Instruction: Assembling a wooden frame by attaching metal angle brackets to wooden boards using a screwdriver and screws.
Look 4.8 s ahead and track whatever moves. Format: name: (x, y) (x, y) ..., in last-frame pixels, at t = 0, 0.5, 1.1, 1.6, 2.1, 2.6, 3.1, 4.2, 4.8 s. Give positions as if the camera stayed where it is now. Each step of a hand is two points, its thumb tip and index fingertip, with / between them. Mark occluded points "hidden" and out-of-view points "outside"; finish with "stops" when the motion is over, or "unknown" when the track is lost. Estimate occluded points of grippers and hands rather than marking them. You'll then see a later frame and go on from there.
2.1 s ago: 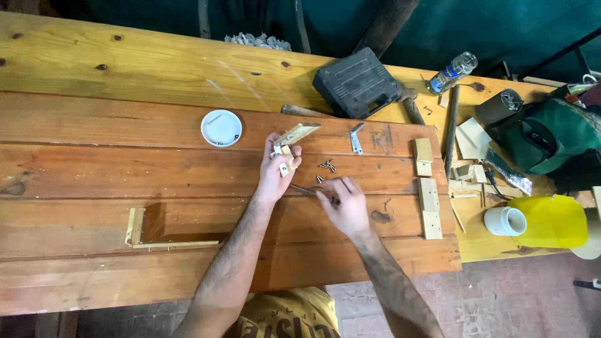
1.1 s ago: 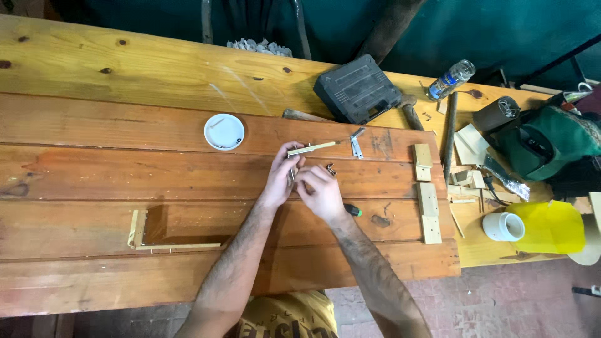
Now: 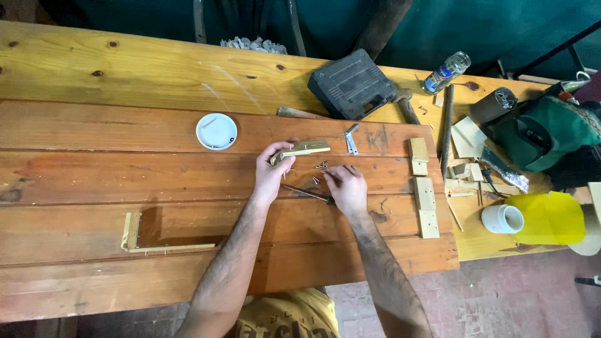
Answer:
long wooden board with metal angle bracket: (307, 147) (315, 164) (340, 170) (388, 166) (399, 177) (400, 179) (370, 183) (297, 182) (298, 183)
small square wooden block with holes: (277, 159) (285, 163) (293, 168) (354, 153) (379, 132) (411, 146) stops
screwdriver with black and green handle: (319, 196) (319, 196) (319, 196) (319, 196) (319, 196) (319, 196) (319, 196) (368, 184) (372, 182)
left hand: (297, 158)/(291, 145) (304, 168)/(302, 150) (294, 174)/(286, 149) (357, 151)/(354, 139) (379, 130)/(377, 123) (381, 148)/(396, 138) (375, 186)/(370, 158) (290, 172)/(297, 161) (293, 174)/(300, 166)
right hand: (327, 175)/(327, 173) (323, 167)/(326, 160) (348, 177)/(347, 177) (397, 173)/(392, 173) (411, 183)/(406, 185) (409, 182)/(403, 183) (391, 188)/(380, 186) (372, 190)/(372, 187) (373, 188)/(374, 186)

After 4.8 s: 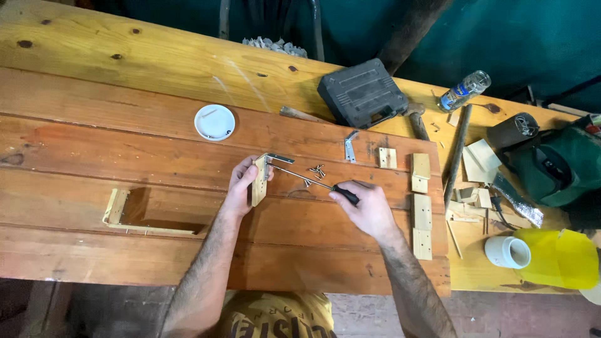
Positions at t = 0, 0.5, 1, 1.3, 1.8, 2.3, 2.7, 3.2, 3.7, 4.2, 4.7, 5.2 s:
left hand: (255, 169)/(266, 163) (263, 168)/(272, 163) (265, 168)/(272, 165) (267, 169)/(275, 163) (265, 165)/(273, 158) (266, 163)/(274, 159) (262, 160)/(271, 156) (262, 161)/(270, 156) (261, 157)/(271, 154) (262, 156)/(272, 154) (252, 151)/(270, 153) (257, 157)/(269, 156)
right hand: (332, 194)/(333, 192) (336, 193)/(342, 192) (336, 190)/(346, 189) (339, 186)/(350, 189) (332, 188)/(345, 185) (329, 194)/(345, 176) (329, 188)/(343, 185) (331, 186)/(337, 188) (330, 193)/(336, 181) (327, 194)/(339, 188) (327, 204)/(336, 194) (323, 204)/(331, 195)

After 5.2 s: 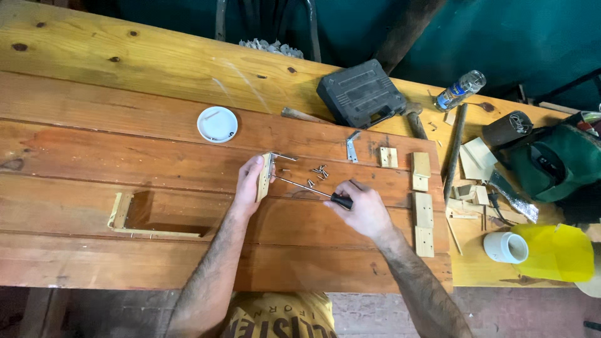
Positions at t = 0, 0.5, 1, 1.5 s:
right hand: (328, 204)/(336, 195) (327, 201)/(339, 195) (334, 195)/(348, 206) (331, 201)/(342, 195)

